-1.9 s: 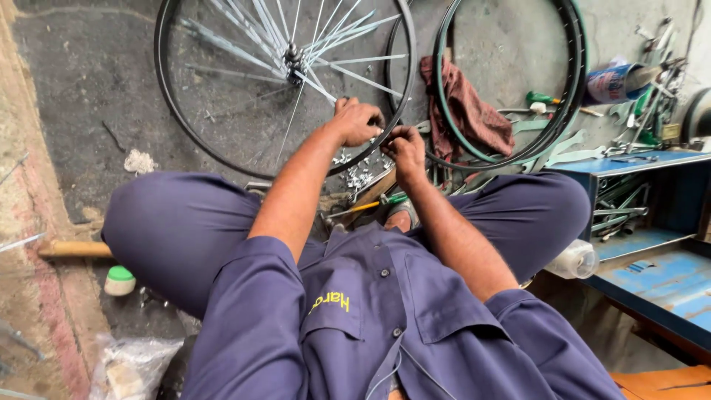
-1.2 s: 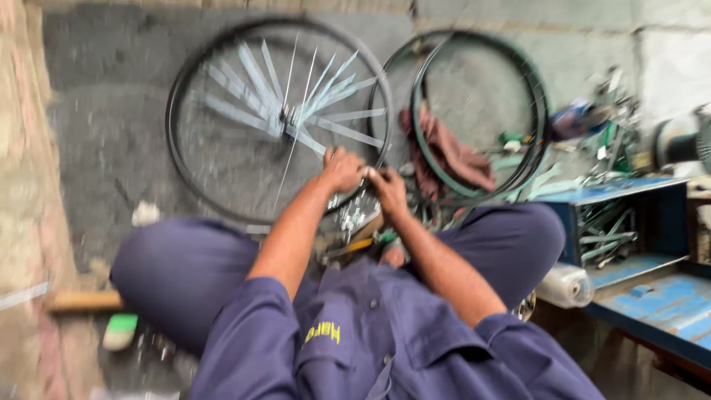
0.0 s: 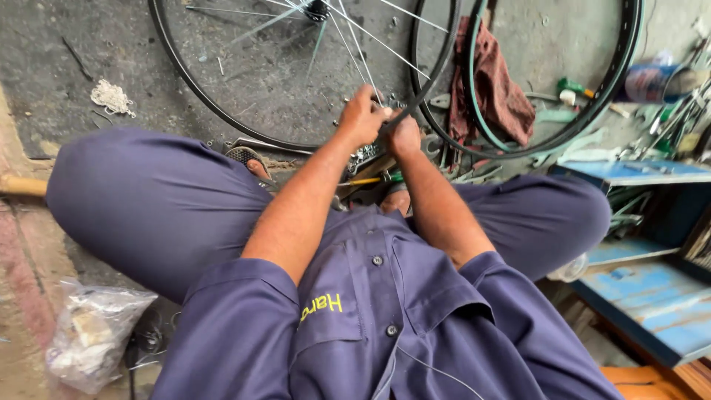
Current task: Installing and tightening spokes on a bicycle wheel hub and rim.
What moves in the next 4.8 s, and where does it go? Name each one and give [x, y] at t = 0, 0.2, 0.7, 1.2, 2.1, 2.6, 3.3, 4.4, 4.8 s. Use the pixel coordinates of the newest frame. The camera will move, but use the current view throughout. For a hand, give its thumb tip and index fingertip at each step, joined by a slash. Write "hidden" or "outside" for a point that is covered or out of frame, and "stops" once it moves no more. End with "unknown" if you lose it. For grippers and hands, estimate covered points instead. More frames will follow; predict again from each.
black bicycle wheel with hub and silver spokes: [311, 13] [309, 25] [310, 34] [309, 35] [310, 34] outside [300, 4] outside outside
left hand: [389, 111]/[378, 100] [391, 115]/[378, 103] [395, 113]/[381, 105] [397, 109]/[383, 107] [399, 110]/[385, 111] [406, 112]/[395, 92] [392, 105]/[381, 84] [392, 90]/[375, 72] [393, 91]/[384, 73]
right hand: [386, 125]/[385, 114] [376, 124]/[375, 116] [409, 138]/[410, 133] [394, 133]/[411, 122] [400, 135]/[416, 126] [405, 125]/[411, 120] [391, 124]/[400, 118] [385, 112]/[392, 104] [390, 108]/[398, 101]

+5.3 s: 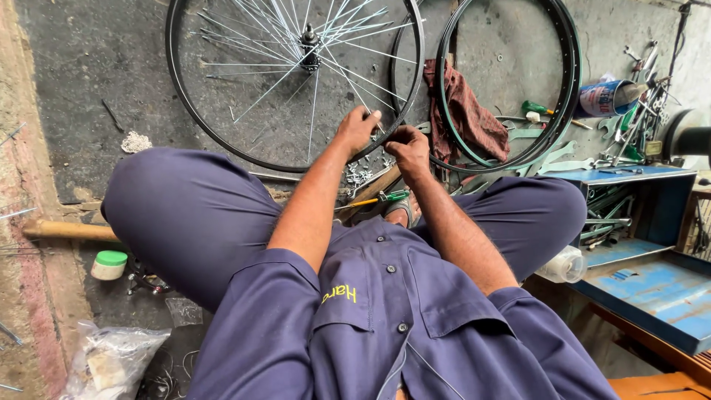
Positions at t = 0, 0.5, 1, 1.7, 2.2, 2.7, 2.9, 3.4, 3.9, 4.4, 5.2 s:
black bicycle wheel with hub and silver spokes: [302, 53] [310, 43] [303, 42] [301, 44] [303, 39] [301, 45] [313, 63] [314, 98] [315, 111] [307, 107] [301, 101]
left hand: [381, 118]/[374, 119] [385, 119]/[377, 107] [326, 96]/[287, 68] [360, 92]/[347, 81] [352, 82]/[348, 75] [348, 85]/[341, 73] [338, 93]/[331, 88] [305, 133]/[302, 137] [303, 95]/[304, 98] [296, 102]/[295, 99] [275, 97]/[248, 82]
right hand: [388, 144]/[390, 136] [395, 127]/[392, 123] [375, 112]/[392, 116] [373, 116]/[388, 114] [377, 115]/[392, 110] [371, 124]/[384, 116] [382, 150]/[393, 140] [381, 162]/[389, 152] [384, 176]/[391, 169] [378, 176]/[385, 168] [369, 173]/[377, 169]

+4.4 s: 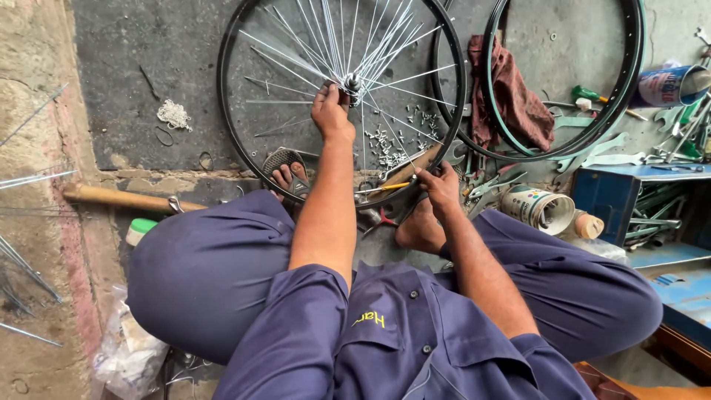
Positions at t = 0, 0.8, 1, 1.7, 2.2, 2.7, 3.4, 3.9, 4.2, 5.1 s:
black bicycle wheel with hub and silver spokes: [345, 91] [342, 84] [344, 81] [337, 71] [330, 82] [340, 73] [343, 62] [342, 51] [347, 57] [351, 65]
left hand: [333, 85]/[333, 81] [314, 78]/[286, 60] [325, 88]/[291, 48] [375, 144]/[366, 150] [399, 148]/[399, 146] [418, 148]/[416, 148] [411, 141]/[409, 141] [411, 132]/[407, 130] [417, 134]/[415, 132] [432, 131]/[430, 135]
right hand: [417, 170]/[425, 162] [409, 167]/[417, 163] [411, 168]/[419, 160] [414, 147]/[421, 137] [400, 157]/[401, 147] [400, 143]/[392, 145] [395, 162]/[393, 152] [448, 160]/[450, 153] [446, 158]/[450, 156] [450, 158]/[452, 150]

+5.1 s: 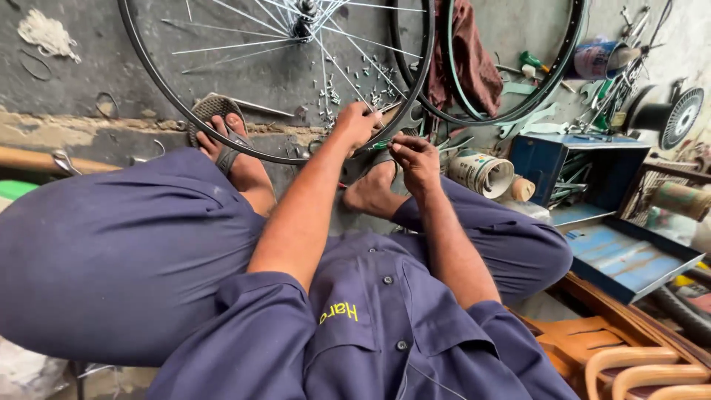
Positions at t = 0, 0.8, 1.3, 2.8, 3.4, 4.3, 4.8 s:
black bicycle wheel with hub and silver spokes: [291, 29] [296, 35] [296, 36] outside outside stops
left hand: [379, 113]/[376, 117] [376, 111]/[367, 109] [376, 111]/[368, 111] [367, 87]/[360, 70] [360, 74]/[346, 60] stops
right hand: [396, 145]/[398, 137] [384, 135]/[393, 128] [384, 135]/[393, 129] [374, 99]/[378, 92] [367, 86]/[369, 81] stops

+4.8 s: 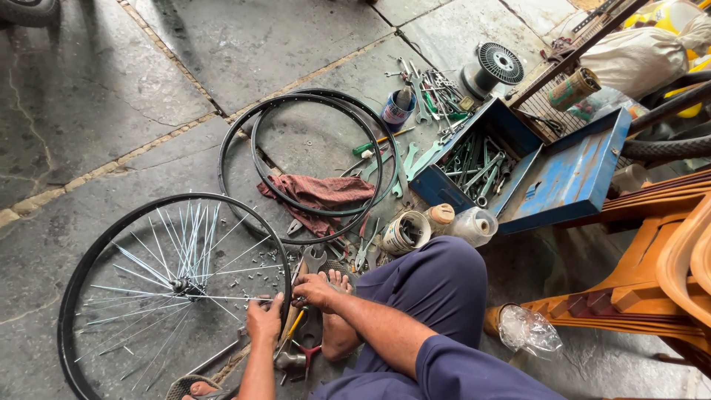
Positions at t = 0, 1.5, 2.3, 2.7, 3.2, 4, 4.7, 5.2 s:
black bicycle wheel with hub and silver spokes: [179, 296] [172, 299] [191, 296] [194, 283] [197, 297] [194, 296] [195, 295] [174, 278]
left hand: [282, 296]/[269, 295] [262, 332]/[256, 336] [298, 296]/[288, 294] [289, 284]/[278, 284] [278, 294]/[267, 293] [274, 294]/[263, 293] [276, 293]/[265, 292] [274, 276]/[262, 272]
right hand: [292, 294]/[291, 292] [286, 304]/[285, 301] [305, 308]/[305, 302] [297, 298]/[296, 292] [293, 297]/[297, 287] [286, 300]/[291, 290] [288, 301]/[292, 292] [290, 295]/[294, 272]

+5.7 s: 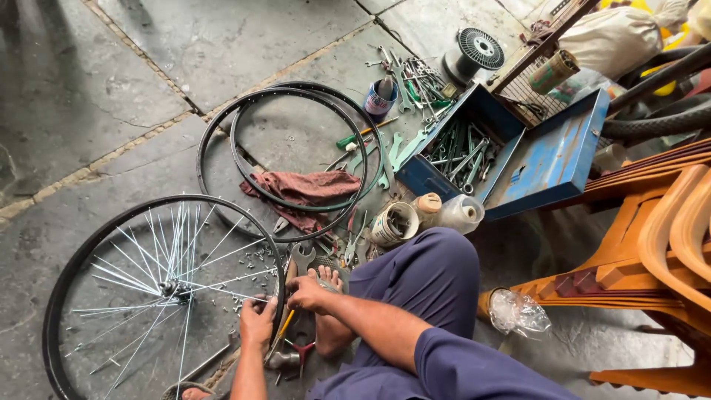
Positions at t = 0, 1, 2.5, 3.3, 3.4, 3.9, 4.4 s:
black bicycle wheel with hub and silver spokes: [169, 296] [163, 305] [156, 301] [140, 307] [143, 304] [137, 324] [141, 339]
left hand: [274, 300]/[264, 299] [271, 305]/[263, 301] [155, 337]/[140, 331] [219, 302]/[223, 304] [217, 288]/[220, 288] [177, 298]/[156, 301] [162, 337]/[153, 346]
right hand: [288, 308]/[283, 300] [281, 276]/[279, 298] [256, 285]/[267, 297] [228, 311]/[244, 312] [232, 311]/[248, 311] [235, 315]/[249, 317] [241, 308]/[251, 308]

